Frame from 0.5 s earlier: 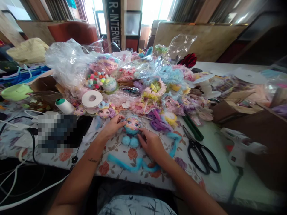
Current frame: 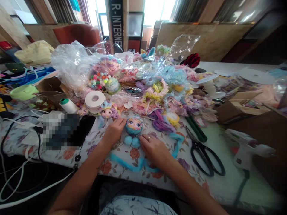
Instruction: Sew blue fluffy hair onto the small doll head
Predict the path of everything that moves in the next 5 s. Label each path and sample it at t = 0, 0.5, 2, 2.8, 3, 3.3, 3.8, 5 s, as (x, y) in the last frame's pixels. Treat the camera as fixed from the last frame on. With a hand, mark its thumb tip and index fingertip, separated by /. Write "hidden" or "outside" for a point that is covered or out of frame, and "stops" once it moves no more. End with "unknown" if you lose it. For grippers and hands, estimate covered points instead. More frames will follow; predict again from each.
left hand: (122, 124)/(128, 120) (115, 139)/(122, 136) (127, 123)/(126, 121) (123, 124)/(128, 120) (124, 119)/(128, 123) (126, 122)/(128, 120) (124, 126)/(125, 129) (125, 127)/(125, 129)
right hand: (143, 142)/(139, 139) (155, 142)/(148, 140) (133, 142)/(129, 129) (133, 141)/(130, 129) (133, 141)/(130, 129) (133, 141)/(130, 129) (135, 139)/(130, 129) (137, 139)/(130, 129)

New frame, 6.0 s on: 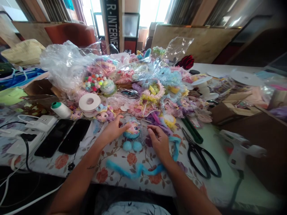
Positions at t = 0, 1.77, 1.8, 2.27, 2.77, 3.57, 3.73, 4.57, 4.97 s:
blue fluffy doll head with pom-poms: (132, 132) (136, 119) (136, 119) (137, 118) (133, 116) (127, 113) (129, 112) (129, 112) (130, 116)
left hand: (129, 125)/(124, 117) (108, 90)/(128, 95) unknown
right hand: (150, 129)/(148, 127) (140, 97)/(144, 101) (139, 97)/(144, 101) (142, 95)/(148, 101) unknown

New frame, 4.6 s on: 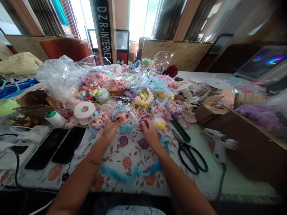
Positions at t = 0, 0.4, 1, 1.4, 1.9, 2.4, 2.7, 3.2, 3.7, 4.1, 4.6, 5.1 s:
blue fluffy doll head with pom-poms: (122, 116) (123, 120) (126, 119) (126, 120) (126, 121) (125, 121) (125, 121) (126, 123) (126, 122) (120, 120) (117, 117) (126, 121)
left hand: (124, 117)/(120, 113) (127, 121)/(122, 114) (129, 122)/(124, 116) (128, 122)/(126, 117) (129, 122)/(124, 118) (128, 122)/(125, 118) (129, 123)/(125, 118) (129, 125)/(125, 119) (129, 123)/(126, 120) (124, 121)/(119, 117) (121, 119)/(116, 114) (128, 129)/(123, 116)
right hand: (141, 121)/(139, 122) (133, 119)/(134, 117) (136, 120)/(137, 126) (137, 122)/(138, 122) (135, 124)/(136, 122) (137, 122)/(136, 121) (137, 123)/(134, 123) (136, 123)/(137, 124) (137, 124)/(136, 124) (125, 133)/(130, 119) (119, 140)/(125, 121) (133, 130)/(137, 115)

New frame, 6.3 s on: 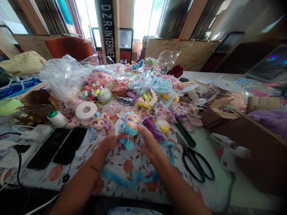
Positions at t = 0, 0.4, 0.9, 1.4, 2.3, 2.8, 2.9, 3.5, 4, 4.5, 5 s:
blue fluffy doll head with pom-poms: (129, 127) (127, 126) (131, 128) (130, 128) (133, 128) (133, 128) stops
right hand: (138, 125)/(131, 123) (142, 122)/(137, 125) (137, 131)/(136, 122) (138, 131)/(135, 123) (134, 137)/(137, 122) (133, 138)/(137, 124) stops

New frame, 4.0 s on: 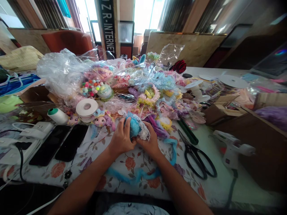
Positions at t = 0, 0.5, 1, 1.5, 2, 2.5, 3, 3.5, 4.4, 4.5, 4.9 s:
blue fluffy doll head with pom-poms: (136, 127) (136, 126) (136, 127) (139, 126) (139, 125) (136, 126) (136, 129) (135, 131) (134, 139) (134, 139) (134, 128)
left hand: (134, 135)/(131, 118) (133, 134)/(131, 117) (133, 136)/(133, 118) (131, 137)/(138, 120) (128, 134)/(139, 128) (129, 138)/(137, 136) (131, 140)/(135, 139) (122, 142)/(132, 142) (128, 147)/(130, 133) (128, 144)/(129, 134) (127, 119)/(124, 119)
right hand: (134, 136)/(140, 122) (135, 135)/(140, 122) (135, 136)/(141, 122) (141, 132)/(144, 120) (146, 130)/(147, 119) (148, 131)/(143, 126) (145, 134)/(142, 136) (145, 138)/(140, 139) (148, 139)/(144, 132) (146, 139)/(144, 129) (138, 137)/(139, 129)

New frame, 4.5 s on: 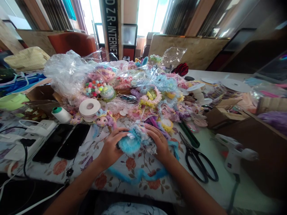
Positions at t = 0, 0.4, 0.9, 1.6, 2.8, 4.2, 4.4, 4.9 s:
blue fluffy doll head with pom-poms: (136, 139) (136, 129) (137, 128) (139, 128) (137, 127) (139, 128) stops
left hand: (129, 144)/(131, 135) (129, 119)/(126, 119) (131, 117)/(129, 116) (132, 125)/(134, 111) (129, 120)/(127, 110) (135, 128)/(132, 124) (136, 129)/(133, 117) (138, 133)/(134, 120)
right hand: (147, 140)/(145, 130) (140, 137)/(140, 130) (139, 137)/(140, 132) (136, 138)/(141, 129) (139, 135)/(142, 133) (141, 134)/(141, 126) (142, 132)/(141, 126) (143, 134)/(143, 139)

